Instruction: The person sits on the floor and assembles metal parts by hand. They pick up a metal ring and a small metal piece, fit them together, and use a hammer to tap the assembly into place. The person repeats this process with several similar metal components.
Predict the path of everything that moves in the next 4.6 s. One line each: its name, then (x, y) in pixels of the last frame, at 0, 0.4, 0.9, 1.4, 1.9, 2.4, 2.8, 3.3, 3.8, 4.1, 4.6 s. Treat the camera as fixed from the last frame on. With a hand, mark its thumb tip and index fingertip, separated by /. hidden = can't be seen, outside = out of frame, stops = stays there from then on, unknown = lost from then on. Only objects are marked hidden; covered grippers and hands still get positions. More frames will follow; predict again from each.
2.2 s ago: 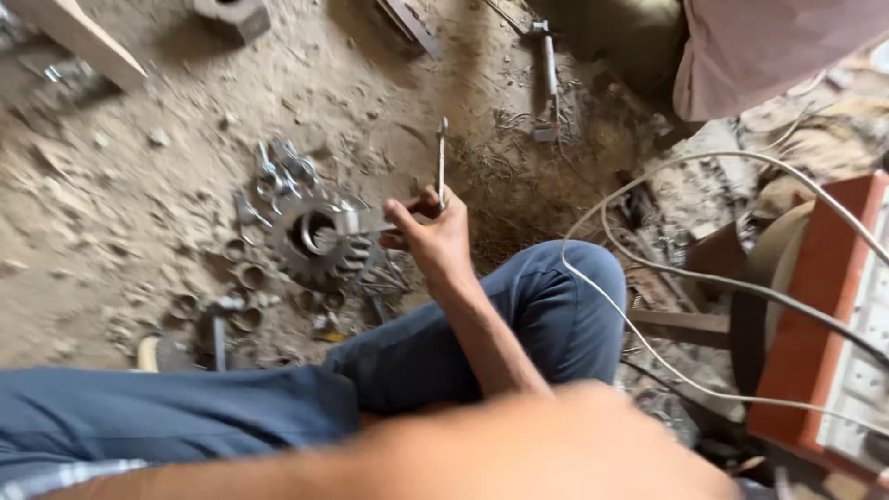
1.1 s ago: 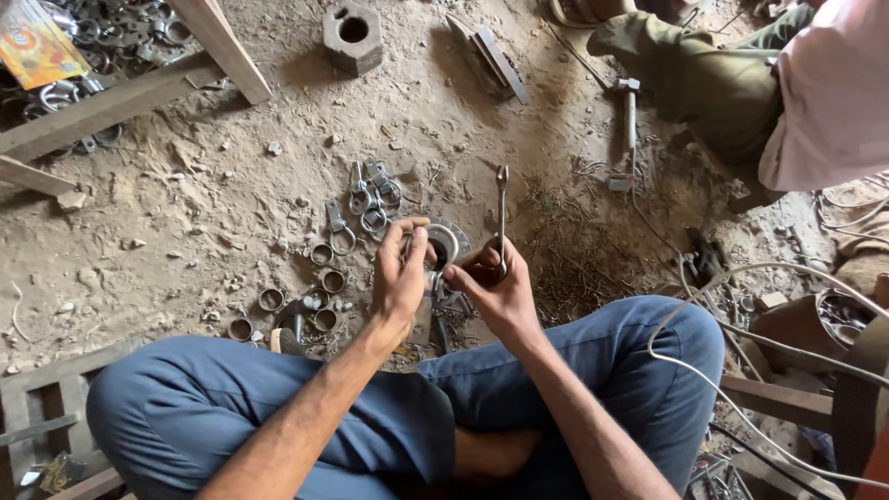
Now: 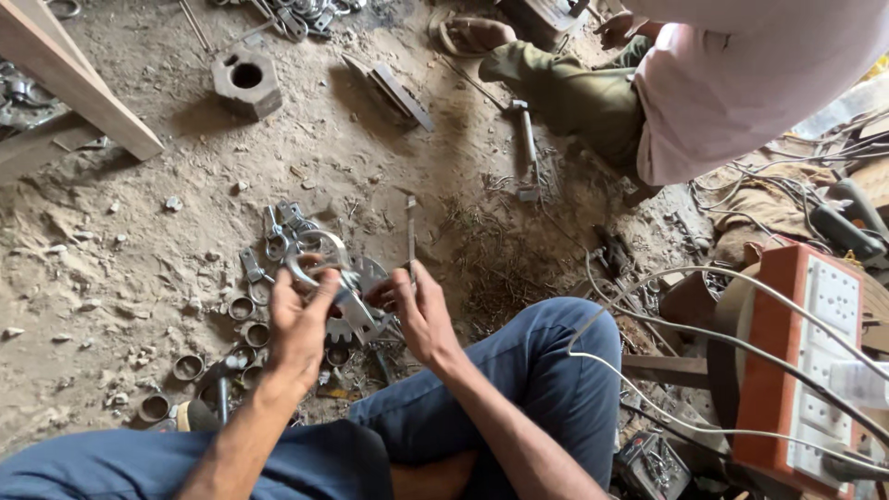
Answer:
steel open-end wrench: (411, 253) (361, 306) (345, 319) (355, 308) (354, 316) (403, 268) (373, 358) (369, 360) (333, 332) (349, 326) (365, 325)
metal ring clamp with flat tab: (328, 275) (272, 274) (276, 278) (280, 270) (295, 279) (296, 294) (321, 295) (329, 297) (280, 294) (295, 301) (306, 301)
left hand: (332, 276)/(325, 262) (270, 264)/(268, 265) (272, 258)/(275, 264) (277, 260)/(283, 260) (279, 263)/(297, 270) (278, 262)/(300, 277) (300, 274)/(328, 289) (333, 283)/(334, 288) (309, 290)/(289, 294) (324, 294)/(298, 294) (332, 297)/(309, 297)
right hand: (390, 276)/(394, 291) (356, 310)/(368, 321) (354, 326)/(373, 342) (370, 315)/(389, 342) (363, 322)/(385, 348) (394, 290)/(388, 305) (355, 347)/(337, 329) (362, 349)/(332, 338) (352, 327)/(329, 322) (358, 346)/(344, 321) (366, 337)/(345, 314)

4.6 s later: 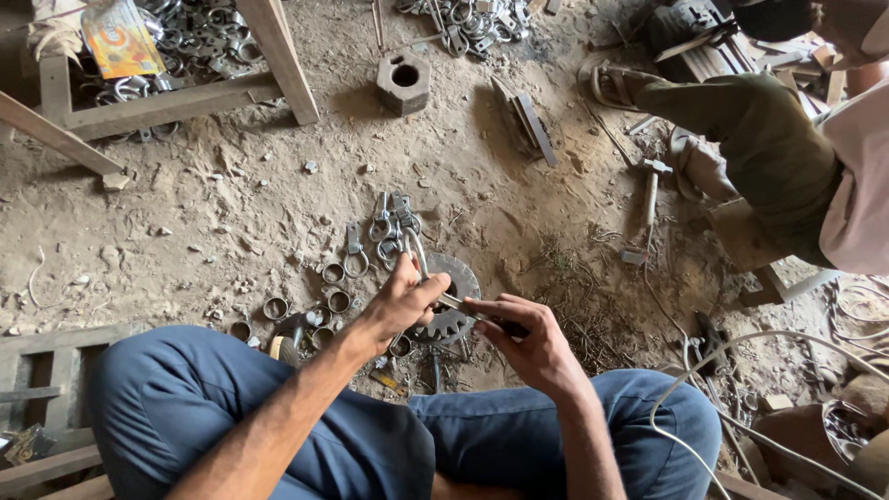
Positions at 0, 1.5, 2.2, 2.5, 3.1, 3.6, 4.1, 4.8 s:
steel open-end wrench: (475, 314) (449, 312) (476, 312) (445, 313) (460, 311) (485, 335) (441, 314) (438, 316)
metal ring clamp with flat tab: (421, 275) (408, 266) (427, 275) (400, 259) (421, 266) (435, 311) (403, 262) (402, 259)
left hand: (446, 280)/(422, 273) (400, 228)/(417, 257) (425, 235)/(432, 267) (371, 233)/(409, 253) (403, 237)/(426, 242) (450, 278)/(461, 310) (370, 236)/(409, 243) (374, 235)/(400, 238)
right hand: (472, 325)/(462, 297) (457, 333)/(439, 297) (485, 320)/(467, 297) (459, 324)/(443, 299) (466, 324)/(453, 297) (490, 341)/(467, 325) (456, 322)/(439, 296) (455, 321)/(438, 297)

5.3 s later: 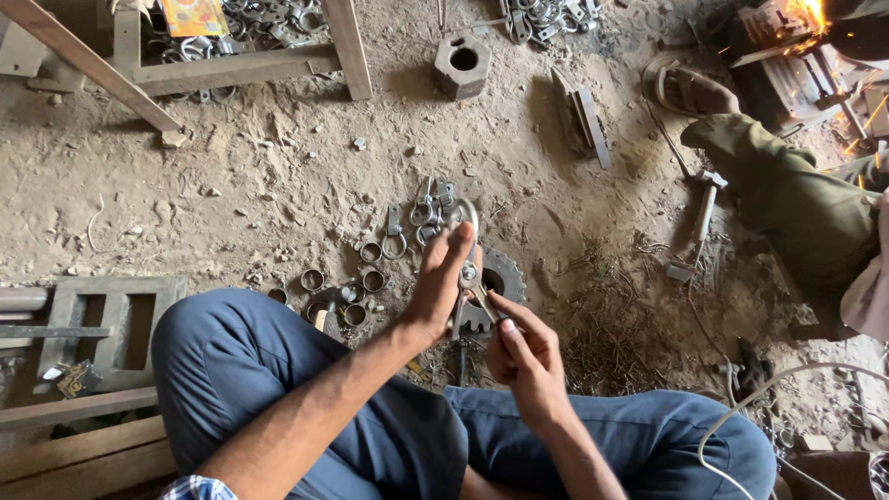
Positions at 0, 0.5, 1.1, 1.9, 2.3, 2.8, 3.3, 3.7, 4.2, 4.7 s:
steel open-end wrench: (493, 314) (523, 330) (518, 310) (528, 308) (503, 308) (471, 316) (462, 314) (469, 315) (479, 317) (472, 310)
metal ring clamp with flat tab: (469, 260) (479, 291) (477, 264) (499, 254) (484, 244) (456, 261) (441, 259) (443, 257) (454, 262) (447, 256)
left hand: (464, 233)/(476, 237) (492, 262)/(494, 281) (456, 234)/(468, 255) (496, 257)/(477, 249) (477, 245)/(466, 247) (445, 232)/(449, 238) (416, 223)/(443, 249) (414, 223)/(447, 245) (410, 227)/(445, 237) (425, 207)/(450, 246)
right hand: (508, 324)/(491, 295) (528, 335)/(506, 311) (550, 302)/(518, 316) (532, 318)/(526, 295) (506, 329)/(510, 293) (467, 346)/(477, 289) (465, 339)/(461, 285) (460, 339)/(467, 284) (476, 342)/(487, 276) (473, 350)/(472, 281)

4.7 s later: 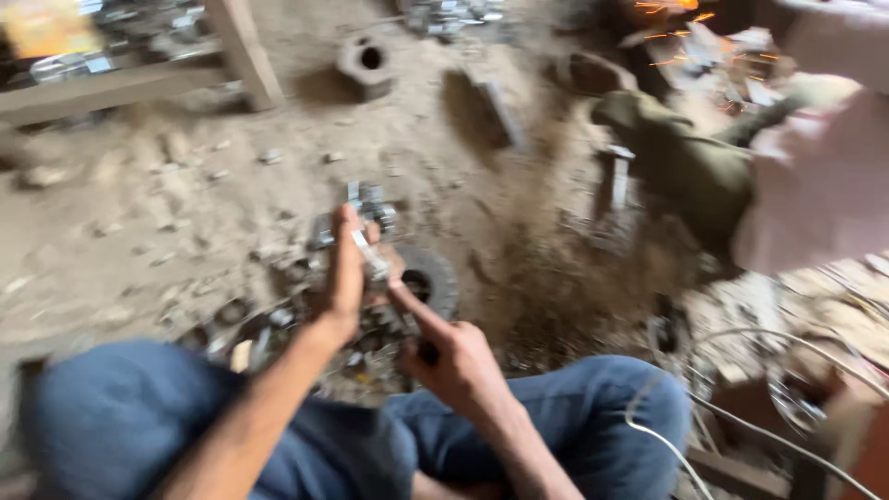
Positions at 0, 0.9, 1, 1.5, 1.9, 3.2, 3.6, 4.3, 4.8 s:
steel open-end wrench: (403, 311) (419, 331) (423, 324) (439, 285) (422, 298) (440, 309) (426, 311) (434, 307) (436, 308)
metal ring clamp with flat tab: (371, 258) (381, 301) (386, 299) (381, 258) (389, 255) (392, 259) (383, 261) (394, 256) (404, 252)
left hand: (339, 209)/(374, 246) (403, 273)/(390, 276) (410, 258)/(396, 273) (321, 232)/(388, 251) (335, 235)/(400, 249) (341, 229)/(385, 249) (367, 217)/(384, 245) (349, 217)/(400, 247) (363, 237)/(406, 247)
right hand: (410, 352)/(399, 282) (447, 344)/(403, 303) (453, 341)/(412, 297) (448, 309)/(439, 261) (427, 319)/(418, 271) (432, 320)/(434, 265) (437, 327)/(420, 275) (433, 327)/(428, 266) (429, 318)/(436, 269)

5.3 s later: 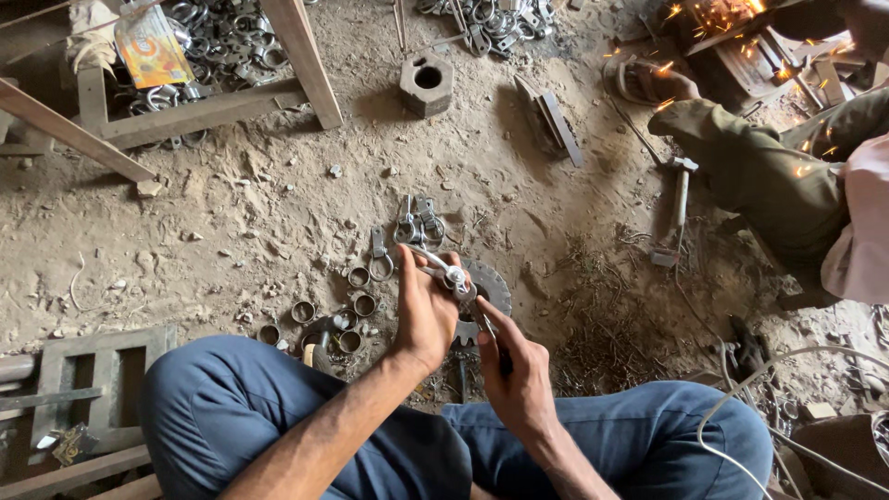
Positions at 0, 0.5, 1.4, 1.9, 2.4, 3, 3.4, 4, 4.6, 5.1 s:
steel open-end wrench: (486, 326) (483, 347) (525, 318) (531, 313) (519, 329) (516, 329) (539, 310) (537, 318) (526, 320) (520, 313)
metal ring clamp with flat tab: (447, 274) (451, 301) (481, 296) (484, 294) (483, 293) (479, 295) (494, 293) (495, 304) (473, 296) (476, 294)
left hand: (398, 249)/(436, 266) (458, 263)/(464, 286) (485, 296)/(473, 292) (488, 291)/(474, 290) (474, 287)/(468, 296) (472, 299)/(471, 302) (492, 298)/(488, 292) (489, 300)/(481, 298) (470, 292)/(467, 297) (470, 289)/(468, 291)
right hand: (483, 335)/(482, 296) (474, 354)/(459, 316) (508, 318)/(502, 327) (502, 312)/(502, 318) (493, 317)/(515, 321) (491, 329)/(500, 316) (505, 315)/(501, 317) (499, 325)/(501, 316) (494, 324)/(499, 308) (490, 322)/(494, 309)

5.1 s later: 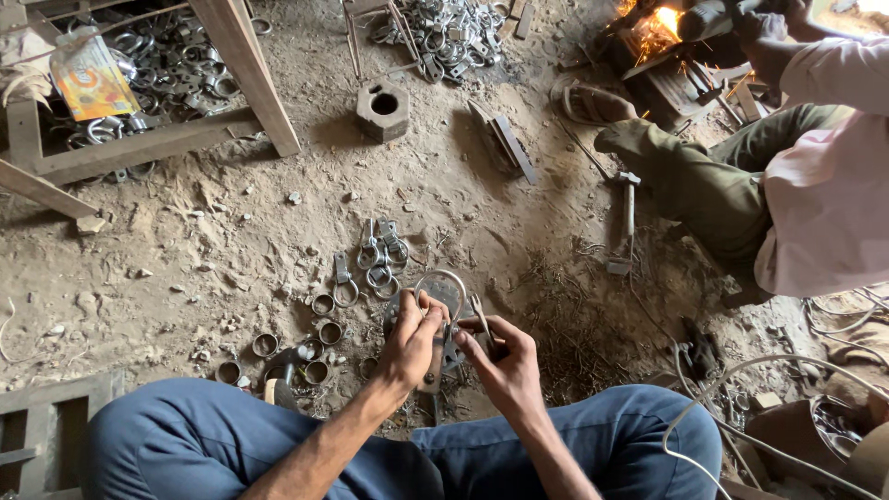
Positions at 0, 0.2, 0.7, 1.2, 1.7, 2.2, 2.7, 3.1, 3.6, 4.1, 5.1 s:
steel open-end wrench: (486, 331) (483, 334) (486, 332) (490, 331) (489, 329) (493, 335) (486, 334) (470, 346) (467, 346) (512, 327) (497, 329)
metal ring clamp with flat tab: (442, 314) (443, 314) (442, 315) (443, 315) (445, 316) (438, 312) (440, 311) (431, 306) (431, 310) (429, 295) (465, 311)
left hand: (436, 309)/(434, 311) (434, 309)/(433, 312) (435, 309)/(433, 312) (434, 309)/(432, 312) (435, 310)/(433, 313) (433, 310)/(429, 310) (438, 305)/(430, 308) (439, 306)/(427, 304) (441, 309)/(430, 306) (433, 295)/(421, 297) (456, 327)/(458, 309)
right hand: (457, 341)/(461, 328) (456, 343)/(460, 329) (458, 341)/(461, 326) (459, 342)/(463, 327) (463, 337)/(465, 330) (464, 341)/(468, 319) (475, 340)/(465, 323) (464, 355)/(458, 317) (466, 351)/(459, 323) (510, 330)/(503, 326) (474, 326)/(465, 332)

